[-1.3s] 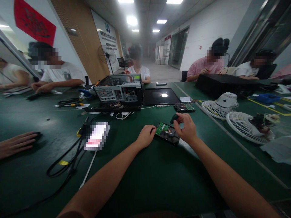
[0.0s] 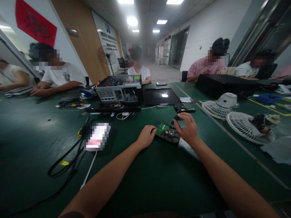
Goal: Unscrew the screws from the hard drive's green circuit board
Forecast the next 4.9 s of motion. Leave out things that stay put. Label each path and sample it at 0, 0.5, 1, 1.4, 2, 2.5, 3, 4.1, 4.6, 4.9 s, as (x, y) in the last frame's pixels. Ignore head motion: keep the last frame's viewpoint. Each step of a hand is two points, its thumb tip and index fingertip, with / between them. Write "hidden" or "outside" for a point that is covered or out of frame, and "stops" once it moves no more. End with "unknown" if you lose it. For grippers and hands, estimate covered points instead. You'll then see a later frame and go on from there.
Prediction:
black hard drive: (169, 134) (168, 134) (167, 132) (166, 132) (164, 128) (163, 128) (163, 126) (200, 117) (201, 116) (198, 120)
green circuit board: (163, 128) (163, 128) (163, 128) (161, 129) (163, 122) (158, 121) (159, 117) (194, 112) (183, 117) (183, 117)
dark-handled screwdriver: (175, 119) (175, 119) (161, 121) (144, 123) (148, 126) (147, 126) (145, 124) (147, 127) (151, 128) (151, 129)
left hand: (156, 129)/(158, 129) (156, 129)/(158, 129) (154, 126)/(156, 123) (147, 120)/(151, 123) (156, 123)/(153, 124) (157, 124)/(155, 128) (154, 122)/(153, 125) (153, 129)/(155, 127) (154, 133)/(158, 125) (155, 133)/(158, 125)
right hand: (175, 121)/(178, 116) (177, 121)/(179, 115) (168, 121)/(171, 119) (163, 135)/(166, 118) (164, 132)/(170, 118) (167, 122)/(169, 117) (175, 119)/(158, 125) (204, 111)/(198, 116) (201, 112)/(197, 114) (202, 118)/(197, 117)

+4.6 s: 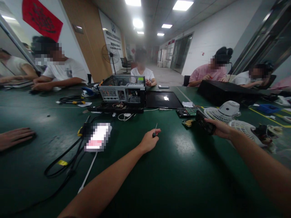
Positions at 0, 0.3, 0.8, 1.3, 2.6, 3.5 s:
black hard drive: (205, 123) (203, 128) (188, 147) (178, 153) (163, 143) (161, 143)
left hand: (158, 138)/(162, 130) (158, 137)/(161, 129) (157, 136)/(160, 130) (157, 137)/(161, 131) (162, 161)/(158, 133) (158, 163)/(159, 136)
right hand: (205, 119)/(201, 121) (207, 125)/(202, 124) (196, 149)/(195, 145) (186, 165)/(186, 157) (174, 130)/(175, 130) (184, 138)/(186, 132)

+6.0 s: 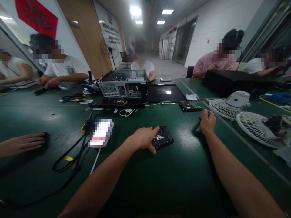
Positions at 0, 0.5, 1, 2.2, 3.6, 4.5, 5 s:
green circuit board: (202, 117) (192, 112) (188, 110) (203, 120) (178, 125) (178, 125) (172, 127)
dark-handled screwdriver: hidden hidden hidden hidden (184, 168) (177, 159) (178, 159)
left hand: (155, 154)/(159, 126) (155, 153)/(159, 125) (155, 154)/(160, 125) (157, 148)/(161, 124) (178, 158)/(178, 152) (169, 154)/(166, 148) (171, 155)/(168, 148)
right hand: (204, 110)/(203, 108) (191, 109)/(191, 108) (189, 107)/(187, 107) (210, 113)/(206, 113) (180, 126)/(180, 119) (177, 126)/(179, 121) (172, 128)/(173, 123)

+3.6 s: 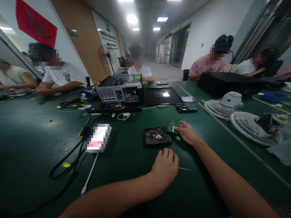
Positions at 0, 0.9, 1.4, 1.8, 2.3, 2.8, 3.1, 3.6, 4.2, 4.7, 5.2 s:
green circuit board: (174, 127) (174, 127) (168, 129) (164, 132) (164, 133) stops
dark-handled screwdriver: (180, 168) (173, 161) (174, 160) (179, 166) stops
left hand: (174, 159)/(174, 153) (165, 156)/(163, 149) (167, 157)/(164, 150) (173, 168)/(175, 158) stops
right hand: (175, 127)/(176, 120) (172, 128)/(174, 123) (168, 129)/(168, 125) (164, 133)/(165, 128) (165, 134)/(165, 128) (166, 135)/(165, 122) (166, 135)/(166, 121) (165, 134)/(166, 121) (166, 133)/(166, 124) stops

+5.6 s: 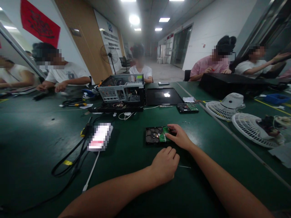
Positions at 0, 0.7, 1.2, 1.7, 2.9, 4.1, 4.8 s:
green circuit board: (165, 134) (165, 135) (165, 133) (169, 133) (170, 129) stops
dark-handled screwdriver: (181, 167) (179, 163) (175, 158) (172, 151) (174, 145) (187, 124) (188, 127)
left hand: (173, 167)/(176, 158) (173, 160)/(173, 152) (167, 153)/(167, 147) (166, 148)/(166, 145) (180, 152)/(172, 133) (178, 149)/(178, 135) (178, 149)/(178, 136)
right hand: (166, 133)/(167, 126) (166, 134)/(167, 126) (165, 134)/(166, 124) (171, 128)/(170, 123) (178, 145)/(172, 143) (185, 123)/(185, 121) (186, 127)/(186, 125)

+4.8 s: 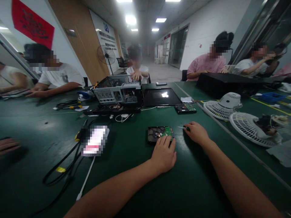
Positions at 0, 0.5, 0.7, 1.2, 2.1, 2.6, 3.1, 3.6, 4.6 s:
green circuit board: (168, 131) (168, 131) (168, 131) (168, 131) (168, 131) (168, 131) (168, 131) (173, 134) hidden
dark-handled screwdriver: (186, 128) (188, 127) (187, 126) (188, 126) (183, 127) (192, 125) (191, 128) (184, 129) (177, 134)
right hand: (184, 128)/(184, 126) (185, 126)/(185, 126) (186, 126)/(186, 126) (186, 126)/(186, 126) (187, 127)/(186, 126) (193, 127)/(191, 125) (188, 128)/(188, 128) (180, 128)/(180, 128) (181, 134)/(175, 134)

